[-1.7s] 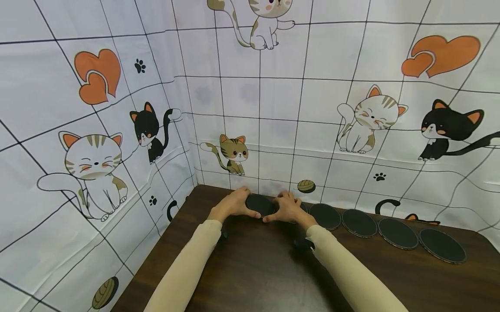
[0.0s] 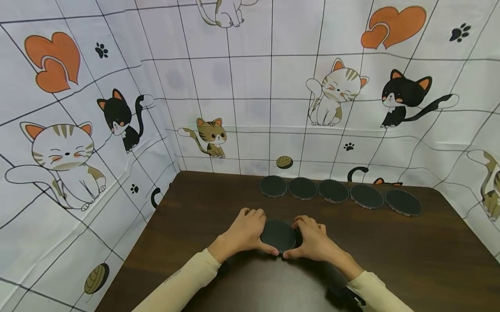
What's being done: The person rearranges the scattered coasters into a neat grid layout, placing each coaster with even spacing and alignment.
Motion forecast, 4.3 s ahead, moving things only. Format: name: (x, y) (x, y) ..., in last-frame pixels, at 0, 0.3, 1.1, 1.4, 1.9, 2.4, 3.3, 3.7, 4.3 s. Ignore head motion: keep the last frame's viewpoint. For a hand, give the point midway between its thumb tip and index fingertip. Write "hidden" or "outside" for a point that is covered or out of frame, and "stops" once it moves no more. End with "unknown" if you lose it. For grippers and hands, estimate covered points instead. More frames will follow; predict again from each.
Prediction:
round dark coaster: (273, 186) (273, 186) (273, 186) (273, 186) (273, 186) (273, 186) (273, 185) (282, 186) (313, 217)
left hand: (273, 235) (274, 237) (273, 240) (270, 222) (271, 185) (268, 187) (267, 190) (277, 190) (306, 220)
right hand: (289, 240) (289, 239) (289, 241) (292, 224) (285, 189) (281, 187) (281, 187) (293, 188) (325, 220)

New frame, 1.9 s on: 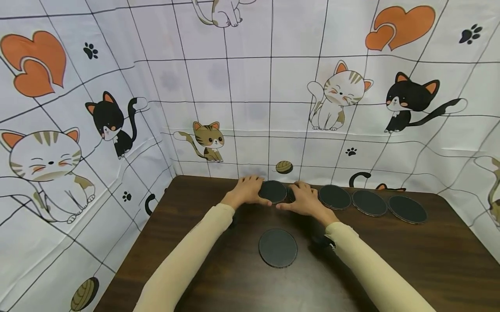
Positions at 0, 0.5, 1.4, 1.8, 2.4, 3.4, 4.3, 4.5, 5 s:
round dark coaster: (273, 192) (272, 192) (272, 191) (282, 193) (315, 225) (318, 249) stops
left hand: (270, 191) (267, 193) (267, 195) (277, 196) (307, 229) (309, 254) (306, 245) (305, 221) (294, 196)
right hand: (285, 195) (281, 193) (281, 193) (293, 195) (327, 229) (330, 255) (331, 244) (331, 224) (319, 198)

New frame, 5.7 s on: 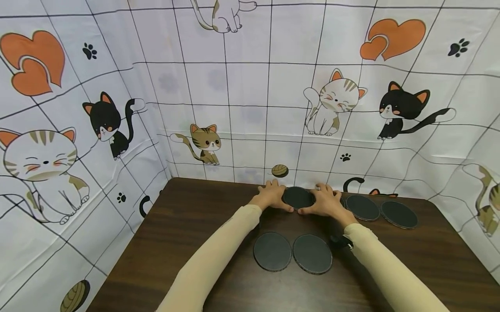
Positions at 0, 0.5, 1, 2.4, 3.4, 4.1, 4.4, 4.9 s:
round dark coaster: (298, 198) (298, 198) (299, 198) (361, 244) (361, 262) stops
left hand: (292, 198) (292, 199) (292, 199) (349, 244) (348, 263) (345, 257) (338, 223) (323, 196)
right hand: (306, 200) (307, 200) (307, 201) (372, 248) (373, 268) (372, 263) (376, 237) (361, 203)

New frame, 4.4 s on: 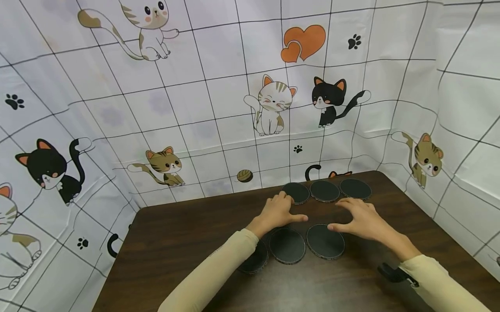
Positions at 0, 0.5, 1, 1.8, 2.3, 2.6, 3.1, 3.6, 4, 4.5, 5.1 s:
round dark coaster: (295, 193) (295, 193) (295, 193) (296, 192) (295, 193) (293, 191) (285, 196) (268, 226) (258, 262) (259, 308) (258, 305)
left hand: (302, 210) (285, 189) (288, 190) (290, 195) (291, 195) (287, 195) (280, 199) (261, 229) (251, 268) outside outside
right hand: (334, 215) (317, 187) (307, 185) (303, 193) (304, 194) (301, 193) (295, 198) (279, 227) (270, 264) (269, 311) (267, 306)

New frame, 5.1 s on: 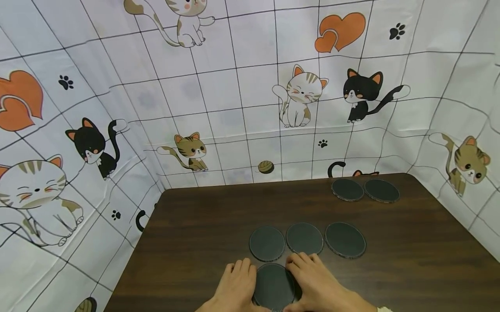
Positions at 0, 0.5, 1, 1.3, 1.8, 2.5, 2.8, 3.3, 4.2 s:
left hand: (265, 294) (264, 291) (263, 279) (277, 243) (315, 219) (338, 194) (338, 187) (341, 190) (345, 188)
right hand: (284, 288) (284, 286) (286, 280) (294, 260) (320, 226) (353, 193) (356, 186) (357, 187) (357, 191)

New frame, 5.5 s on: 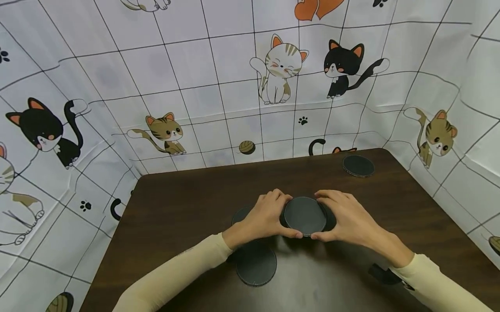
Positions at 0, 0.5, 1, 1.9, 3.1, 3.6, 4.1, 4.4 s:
round dark coaster: (305, 216) (300, 250) (299, 255) (299, 260) stops
left hand: (298, 217) (294, 250) (292, 259) (308, 197) (347, 172) (348, 171) (345, 176) (344, 177)
right hand: (315, 220) (310, 249) (307, 255) (323, 211) (367, 174) (367, 173) (369, 179) (367, 179)

